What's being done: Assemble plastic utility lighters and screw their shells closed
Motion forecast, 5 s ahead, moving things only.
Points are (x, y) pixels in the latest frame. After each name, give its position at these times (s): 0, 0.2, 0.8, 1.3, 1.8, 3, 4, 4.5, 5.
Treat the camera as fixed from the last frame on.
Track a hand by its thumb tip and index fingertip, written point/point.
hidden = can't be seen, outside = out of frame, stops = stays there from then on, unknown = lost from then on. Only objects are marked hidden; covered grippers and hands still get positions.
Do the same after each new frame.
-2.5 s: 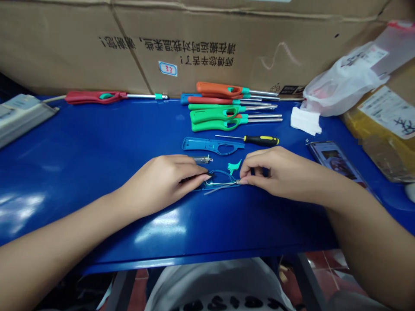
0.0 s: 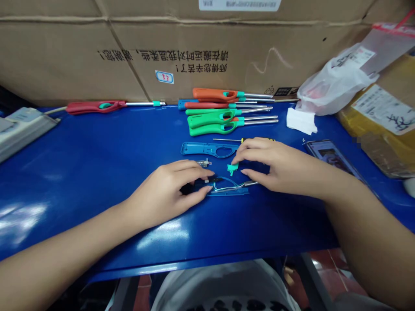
teal plastic trigger: (232, 168) (235, 168) (233, 166) (233, 166) (233, 166) (233, 166) (222, 171) (216, 177) (216, 176)
blue lighter shell half with metal nozzle and wires: (224, 187) (225, 187) (220, 180) (219, 179) (218, 178) (215, 177) (212, 180) (210, 182) (210, 183)
left hand: (210, 186)/(218, 176) (210, 189)/(217, 176) (205, 181)/(212, 175) (204, 180)/(212, 176) (204, 179)/(210, 175) (200, 175)/(207, 174) (203, 176)/(212, 174) (207, 178)/(213, 173) (207, 178)/(212, 173)
right hand: (245, 170)/(233, 167) (244, 169)/(237, 168) (250, 172)/(248, 177) (248, 176)/(248, 181) (244, 173)/(236, 177) (238, 174)/(237, 182) (220, 177)/(218, 170) (213, 187)/(216, 175) (213, 186)/(217, 176)

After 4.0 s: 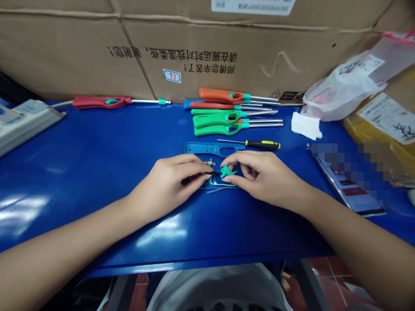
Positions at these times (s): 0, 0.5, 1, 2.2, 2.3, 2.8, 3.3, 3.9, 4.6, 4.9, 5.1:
left hand: (208, 176)/(216, 174) (212, 178)/(217, 173) (212, 178)/(217, 174) (210, 191)/(223, 171) (210, 190)/(225, 172) (209, 188)/(225, 170) (210, 188)/(226, 170) (213, 190)/(221, 178) (212, 191)/(219, 180) (211, 192)/(223, 176) (210, 192)/(226, 179)
right hand: (224, 178)/(222, 170) (217, 187)/(220, 176) (217, 186)/(221, 176) (221, 181)/(223, 176) (221, 181)/(224, 175) (222, 179)/(221, 173) (222, 179)/(224, 175) (235, 178)/(229, 180) (236, 179)/(235, 187) (234, 180)/(236, 187) (236, 183)/(237, 189)

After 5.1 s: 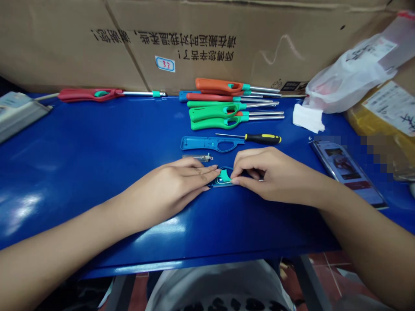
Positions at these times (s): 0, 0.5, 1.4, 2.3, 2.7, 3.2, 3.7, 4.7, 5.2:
blue lighter shell half with metal nozzle and wires: (220, 181) (221, 182) (222, 181) (227, 176) (225, 173) (223, 171) (223, 172) (220, 176) (218, 177)
left hand: (208, 189)/(225, 175) (208, 188)/(222, 170) (206, 187)/(226, 177) (204, 184)/(230, 173) (202, 182)/(226, 170) (203, 181)/(225, 168) (202, 181)/(224, 168) (208, 184)/(218, 171) (209, 185)/(217, 180)
right hand: (235, 180)/(236, 185) (237, 181)/(229, 184) (232, 175)/(238, 178) (245, 185)/(238, 168) (251, 170)/(244, 175) (251, 168)/(242, 177) (243, 170)/(243, 174) (234, 183)/(230, 179) (230, 184)/(227, 185)

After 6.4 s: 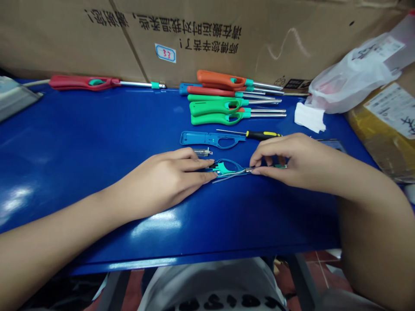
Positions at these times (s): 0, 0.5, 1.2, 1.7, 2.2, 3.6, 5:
teal plastic trigger: (222, 168) (222, 169) (224, 169) (225, 170) (230, 170) (221, 169) hidden
blue lighter shell half with metal nozzle and wires: (226, 169) (227, 169) (228, 169) (227, 171) (228, 170) (210, 171) (217, 175)
clear gas tank with valve: (202, 153) (202, 153) (202, 153) (202, 153) (202, 153) (187, 141) (200, 171)
left hand: (206, 185)/(219, 179) (208, 183)/(219, 180) (207, 181)/(220, 169) (208, 182)/(214, 169) (203, 173)/(212, 161) (195, 145)/(196, 153) (206, 175)/(216, 168)
right hand: (257, 168)/(254, 172) (258, 165)/(252, 176) (251, 169)/(251, 176) (249, 172)/(252, 177) (254, 170)/(253, 175) (229, 181)/(223, 183) (227, 170)/(223, 175)

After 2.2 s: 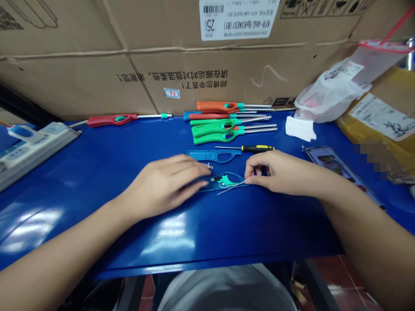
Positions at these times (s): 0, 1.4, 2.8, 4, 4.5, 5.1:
blue lighter shell half with metal nozzle and wires: (226, 181) (211, 182) (216, 186) stops
clear gas tank with valve: (207, 167) (190, 160) (202, 183) stops
left hand: (204, 185)/(210, 174) (195, 163)/(197, 168) (206, 186)/(214, 180) (210, 189)/(221, 181) (208, 184)/(216, 176) (208, 185)/(216, 178)
right hand: (249, 180)/(249, 184) (227, 190)/(222, 193) (224, 181)/(221, 186) stops

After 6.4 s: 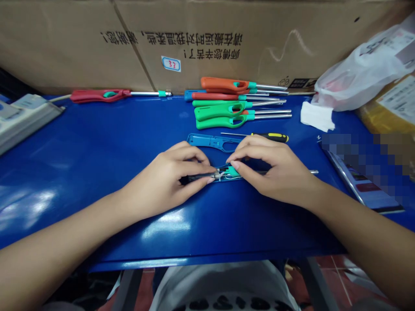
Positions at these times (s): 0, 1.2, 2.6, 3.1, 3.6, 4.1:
teal plastic trigger: (232, 172) (231, 168) (224, 168) stops
blue lighter shell half with metal nozzle and wires: (225, 176) (224, 174) (230, 169) stops
right hand: (236, 164)/(230, 169) (223, 171)/(224, 168) (247, 164)/(247, 168) (252, 169)/(251, 174) (249, 165)/(248, 173) (247, 165)/(247, 170)

